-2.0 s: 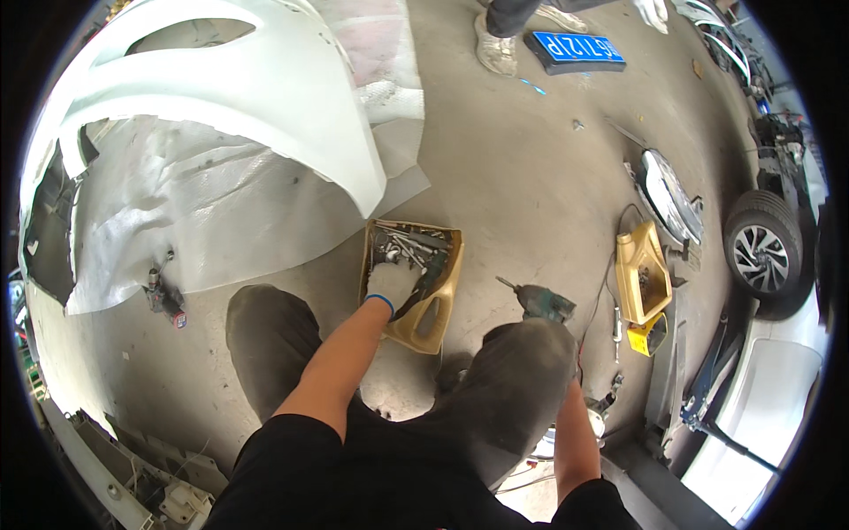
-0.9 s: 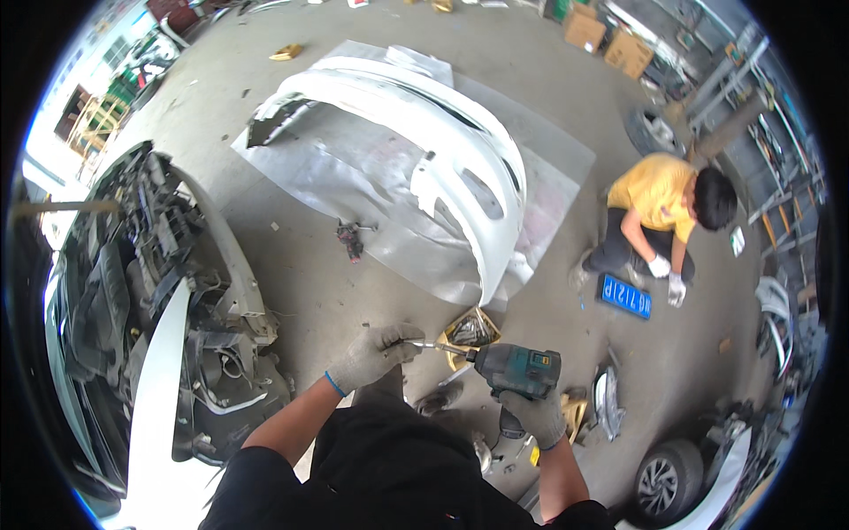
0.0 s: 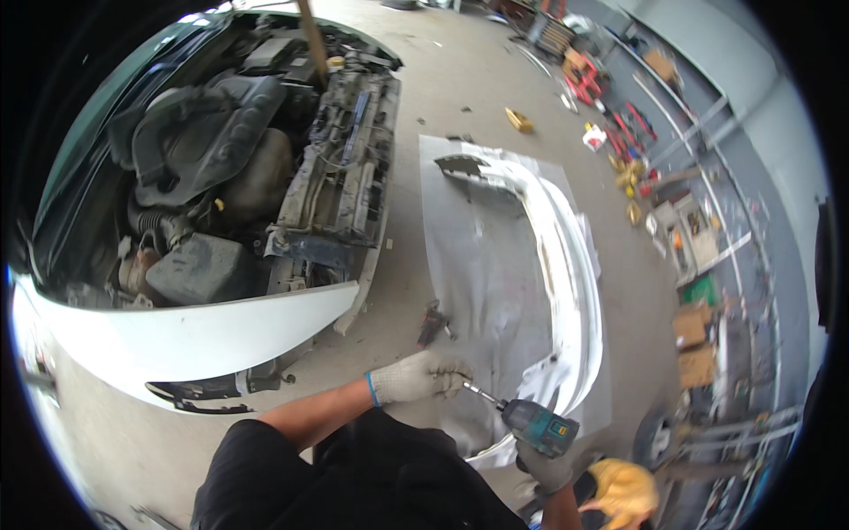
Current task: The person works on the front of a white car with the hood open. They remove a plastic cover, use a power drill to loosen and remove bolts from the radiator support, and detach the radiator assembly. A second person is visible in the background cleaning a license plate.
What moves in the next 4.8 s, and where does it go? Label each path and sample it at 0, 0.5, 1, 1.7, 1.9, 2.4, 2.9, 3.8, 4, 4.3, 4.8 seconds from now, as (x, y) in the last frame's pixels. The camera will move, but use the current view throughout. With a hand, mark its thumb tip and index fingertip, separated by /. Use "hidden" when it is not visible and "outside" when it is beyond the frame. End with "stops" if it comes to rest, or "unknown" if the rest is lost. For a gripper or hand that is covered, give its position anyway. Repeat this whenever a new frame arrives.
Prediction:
teal cordless impact driver: (539, 427) (480, 268) (435, 120) (396, 87) (387, 105) (340, 136) (311, 138) (290, 140) stops
silver metal socket: (470, 386) (380, 266) (354, 173) (333, 81) (333, 113) hidden hidden hidden (299, 175) stops
left hand: (461, 383)/(470, 383) (340, 249)/(370, 248) (304, 156)/(328, 145) (334, 209)/(335, 207) (329, 256)/(322, 252) (333, 270)/(313, 276) (377, 303)/(377, 308) (373, 321)/(375, 326) (367, 291)/(367, 298) (362, 258)/(371, 271) (360, 228)/(377, 250)
right hand: (513, 443)/(523, 426) (488, 313)/(463, 283) (441, 137)/(412, 135) (400, 105)/(383, 100) (394, 125)/(379, 117) (357, 146)/(349, 151) (326, 144)/(320, 152) (302, 144)/(310, 149) stops

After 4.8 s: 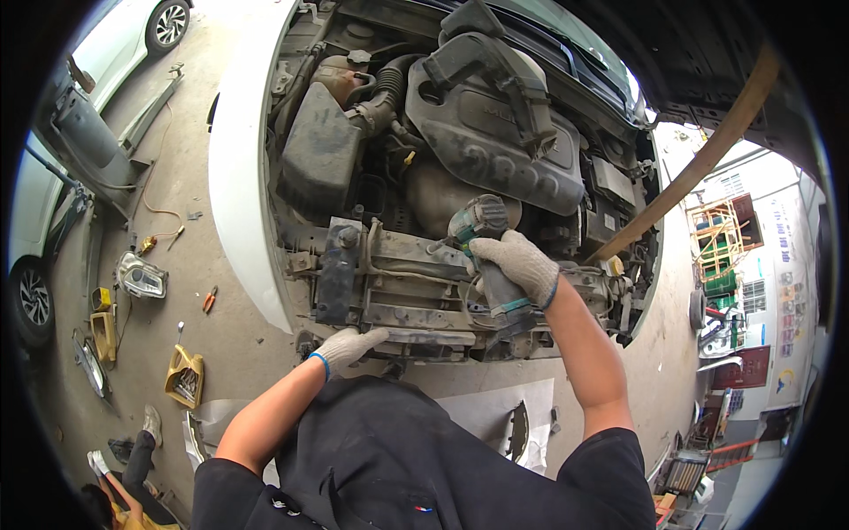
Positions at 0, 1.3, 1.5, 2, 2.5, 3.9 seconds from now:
teal cordless impact driver: (482, 225) (477, 232) (484, 229) (484, 233) (553, 270) (555, 340)
silver metal socket: (434, 248) (434, 251) (440, 250) (460, 245) (484, 240) (496, 313)
left hand: (387, 332)/(370, 352) (408, 236)/(396, 237) (408, 239)/(399, 238) (433, 250)/(429, 239) (434, 245)/(430, 236) (355, 313)/(349, 334)
right hand: (474, 245)/(472, 257) (468, 253)/(469, 260) (472, 253)/(472, 263) (475, 254)/(474, 265) (558, 294)/(541, 275) (553, 365)/(541, 345)

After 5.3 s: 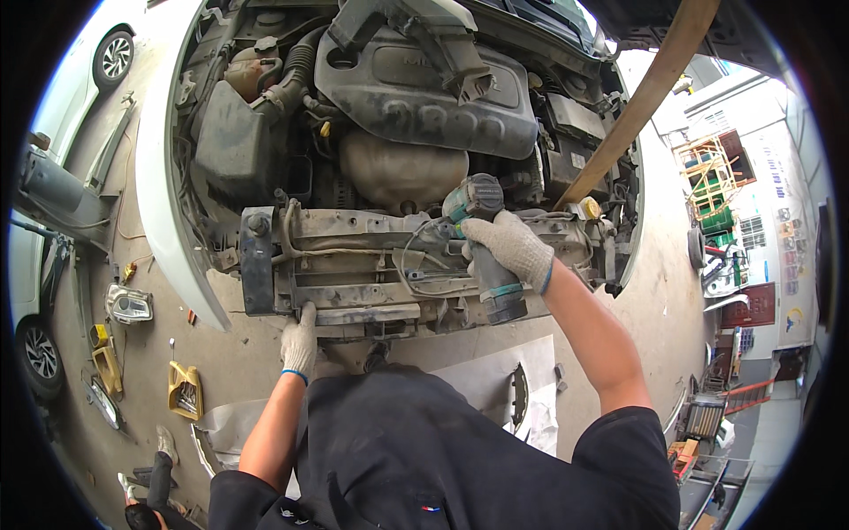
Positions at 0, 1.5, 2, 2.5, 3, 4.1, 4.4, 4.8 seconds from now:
teal cordless impact driver: (475, 204) (482, 206) (483, 213) (497, 226) (499, 230) (475, 265) (478, 308) (521, 292)
silver metal socket: hidden hidden hidden (438, 225) (439, 227) (428, 247) (424, 253) (472, 252)
left hand: (310, 304)/(304, 317) (316, 304)/(308, 321) (317, 337)/(296, 337) (271, 286)/(265, 269) (276, 292)/(270, 270) (262, 282)/(261, 271) (259, 277)/(258, 267) (244, 270)/(237, 263)
right hand: (464, 228)/(465, 235) (477, 224)/(472, 230) (486, 233)/(477, 234) (496, 245)/(494, 248) (498, 248)/(493, 250) (461, 289)/(463, 281) (464, 336)/(464, 322) (511, 312)/(507, 303)

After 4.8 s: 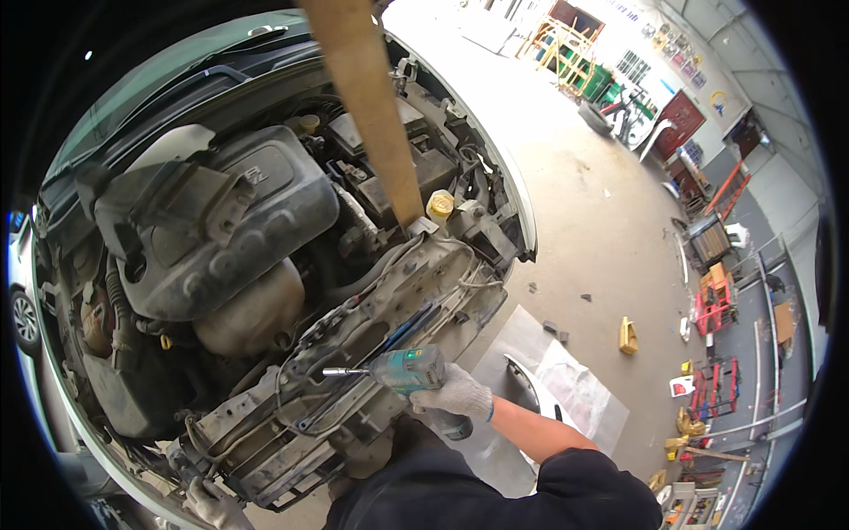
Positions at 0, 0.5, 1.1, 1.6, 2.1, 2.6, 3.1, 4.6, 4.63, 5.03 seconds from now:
teal cordless impact driver: (409, 371) (423, 332) (434, 322) (404, 331) (353, 371) (321, 352) (321, 349) (288, 331) (290, 329) (293, 324)
silver metal socket: (334, 372) (360, 343) (367, 346) (322, 355) (289, 378) (267, 366) (276, 374) (236, 353) (239, 352) (243, 346)
left hand: (204, 485)/(197, 481) (258, 484)/(258, 491) (302, 521)/(304, 522) (212, 438)/(205, 420) (223, 437)/(213, 414) (187, 498)/(181, 484) (195, 502)/(187, 490) (274, 490)/(279, 488) (275, 487)/(280, 485) (287, 483)/(289, 491)
right hand: (409, 400)/(404, 389) (431, 355)/(419, 345) (445, 342)/(425, 330) (410, 356)/(394, 341) (351, 395)/(352, 381) (319, 381)/(320, 364) (315, 374)/(321, 359) (293, 343)/(290, 344) (295, 341)/(291, 343) (295, 331)/(291, 337)

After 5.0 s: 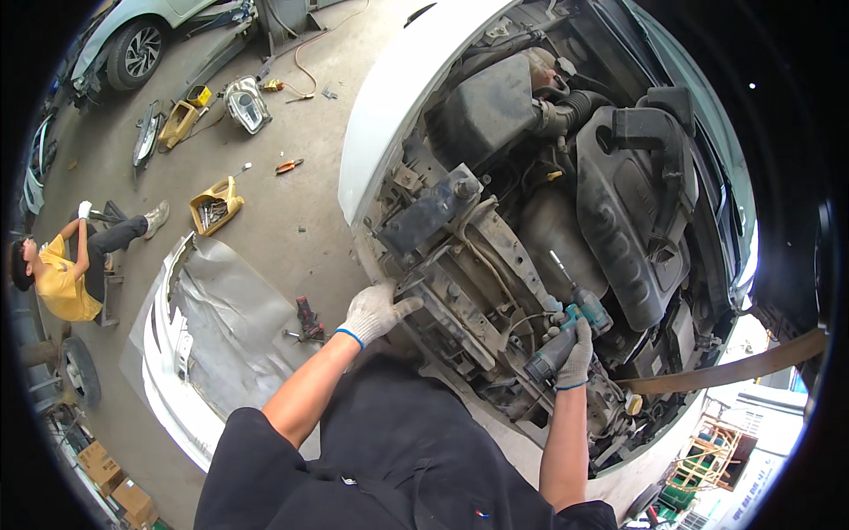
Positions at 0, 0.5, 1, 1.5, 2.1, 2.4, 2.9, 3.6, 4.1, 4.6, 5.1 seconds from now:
teal cordless impact driver: (586, 314) (588, 312) (586, 310) (604, 319) (611, 353) (611, 335) (606, 333) (621, 383) (608, 389) (609, 325) (601, 334)
silver metal socket: (556, 258) (556, 258) (553, 258) (569, 262) (573, 322) (577, 325) (582, 332) (590, 341) hidden hidden hidden
left hand: (418, 301)/(391, 293) (403, 300)/(393, 289) (410, 267)/(396, 284) (395, 271)/(391, 276) (518, 311)/(521, 303) (527, 320)/(535, 314) (544, 314)/(552, 310) (546, 313)/(544, 309) (547, 304)/(549, 304) (534, 287)/(535, 291) (544, 301)/(545, 311)
right hand: (583, 318)/(569, 308) (582, 316)/(569, 307) (585, 315)/(569, 307) (596, 330)/(588, 319) (598, 375)/(591, 372) (600, 361)/(598, 350) (595, 358)/(599, 356) (607, 402)/(600, 393) (594, 409)/(586, 400) (598, 352)/(599, 346) (589, 360)/(601, 357)

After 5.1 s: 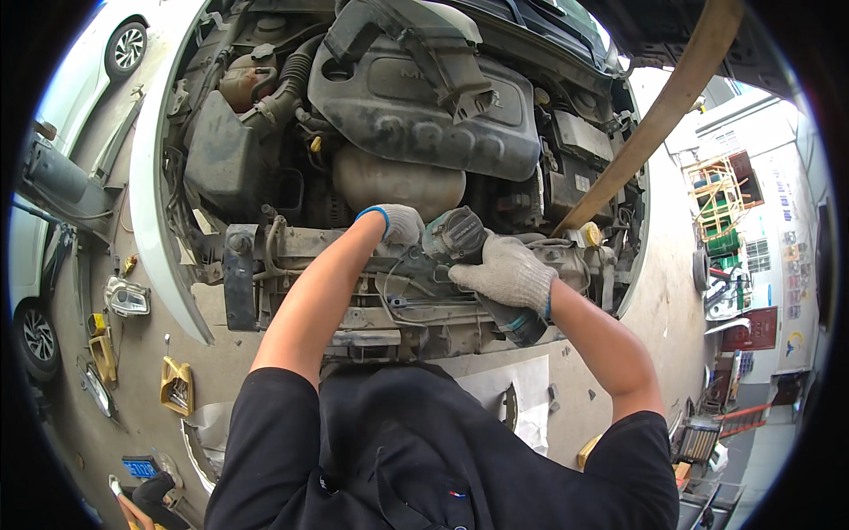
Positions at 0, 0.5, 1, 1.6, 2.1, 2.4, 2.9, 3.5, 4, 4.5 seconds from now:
teal cordless impact driver: (455, 237) (456, 240) (451, 237) (446, 237) (478, 244) (490, 265) (528, 311) (423, 295) (406, 296) (409, 297)
silver metal socket: hidden hidden hidden hidden hidden hidden (453, 285) (345, 307) (346, 324) (346, 327)
left hand: (404, 245)/(417, 248) (405, 229)/(410, 234) (410, 248)/(409, 251) (407, 221)/(414, 223) (409, 262)/(416, 249) (412, 258)/(411, 252) (353, 272)/(359, 273) (260, 340)/(273, 358) (276, 327)/(274, 338) (275, 334)/(276, 350)
right hand: (456, 273)/(483, 250) (458, 274)/(484, 248) (454, 270)/(479, 238) (456, 270)/(474, 239) (484, 277)/(491, 257) (496, 299)/(498, 274) (523, 348)/(511, 322) (440, 326)/(424, 306) (422, 325)/(408, 302) (425, 326)/(412, 305)

